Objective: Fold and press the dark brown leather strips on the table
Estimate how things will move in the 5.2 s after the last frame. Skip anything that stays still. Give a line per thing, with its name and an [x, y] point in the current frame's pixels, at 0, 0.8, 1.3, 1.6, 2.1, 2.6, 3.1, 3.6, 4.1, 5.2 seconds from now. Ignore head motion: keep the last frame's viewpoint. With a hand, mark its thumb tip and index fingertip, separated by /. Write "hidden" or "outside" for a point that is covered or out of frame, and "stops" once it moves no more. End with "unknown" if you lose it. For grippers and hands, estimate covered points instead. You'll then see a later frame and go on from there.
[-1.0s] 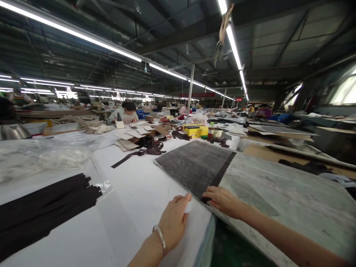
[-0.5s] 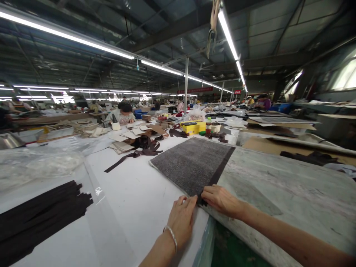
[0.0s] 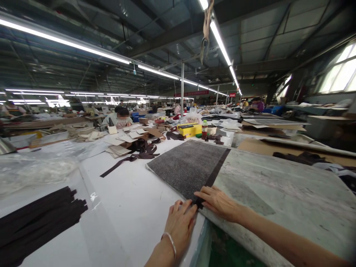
dark brown leather strip: [216, 170] [221, 162] [248, 139] [245, 128] [201, 143] [142, 218] outside outside outside outside
left hand: [192, 219]/[198, 207] [193, 218]/[198, 207] [192, 221]/[198, 208] [191, 222]/[198, 208] [151, 212]/[153, 201] outside unknown
right hand: [203, 201]/[196, 196] [244, 146]/[241, 147] [287, 108]/[286, 107] [272, 96]/[272, 93] [162, 177]/[160, 180] outside unknown

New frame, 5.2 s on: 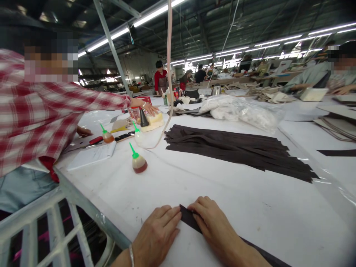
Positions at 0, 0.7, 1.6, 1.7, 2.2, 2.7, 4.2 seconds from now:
dark brown leather strip: [267, 257] [267, 258] [271, 258] [276, 262] outside outside outside
left hand: [176, 227]/[184, 215] [175, 227]/[183, 215] [174, 225]/[184, 216] [175, 224]/[185, 219] [179, 219]/[196, 212] [180, 221]/[197, 217] [210, 243]/[240, 240]
right hand: [197, 214]/[187, 213] [197, 223]/[185, 214] [203, 222]/[186, 207] [206, 223]/[192, 217] [209, 226]/[200, 226] [219, 234]/[211, 235] outside

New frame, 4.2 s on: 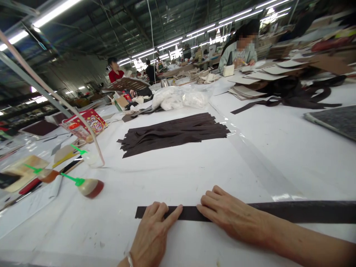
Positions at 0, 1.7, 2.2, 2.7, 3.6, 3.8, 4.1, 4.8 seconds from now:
dark brown leather strip: [255, 210] [199, 201] [168, 186] [219, 214] [206, 211] [206, 211] [206, 209] [213, 208]
left hand: [163, 222]/[182, 205] [196, 220]/[197, 214] unknown

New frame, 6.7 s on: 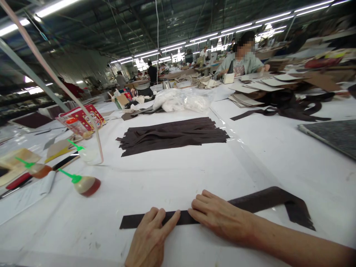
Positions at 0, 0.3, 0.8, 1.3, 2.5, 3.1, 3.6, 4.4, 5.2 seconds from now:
dark brown leather strip: [224, 208] [229, 210] [226, 210] [223, 215] [222, 216] [214, 217] [204, 220] [198, 219] [200, 219]
left hand: [160, 228]/[179, 210] [163, 225]/[180, 211] [188, 227]/[202, 211] [187, 226]/[206, 209] [202, 228]/[223, 210] [204, 223]/[229, 210] [216, 222]/[232, 212] [225, 227]/[251, 211] [235, 222]/[257, 214]
right hand: [197, 215]/[197, 218] [207, 215]/[210, 220] [215, 215]/[220, 221] [234, 215]/[237, 221] [245, 215]/[243, 217] [270, 214]/[267, 218] [261, 217]/[266, 224] [285, 220]/[282, 224] [294, 211]/[299, 221]

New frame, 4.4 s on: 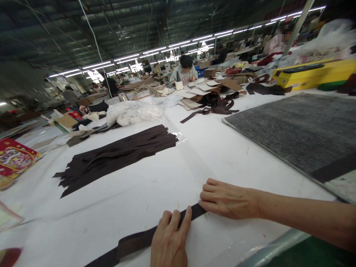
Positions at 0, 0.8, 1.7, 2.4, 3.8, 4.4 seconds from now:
dark brown leather strip: [139, 242] [141, 241] [147, 239] [144, 239] [160, 230] [166, 227]
left hand: [172, 233]/[189, 207] [179, 224]/[193, 208] [178, 221]/[196, 202] [179, 224]/[196, 203] [188, 218]/[203, 203] [194, 213]/[211, 197]
right hand: [208, 205]/[208, 208] [214, 194]/[217, 201] [220, 191]/[217, 191] [230, 184]/[218, 182] [227, 193]/[227, 196] [231, 187]/[227, 192]

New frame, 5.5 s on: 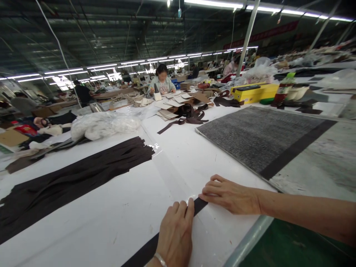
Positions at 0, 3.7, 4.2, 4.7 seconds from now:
dark brown leather strip: [139, 258] [84, 173] [63, 183] hidden
left hand: [180, 221]/[192, 203] [22, 198]/[23, 198] unknown
right hand: [215, 201]/[200, 199] [135, 152]/[136, 152] [147, 159]/[142, 160] [275, 169]/[263, 166]

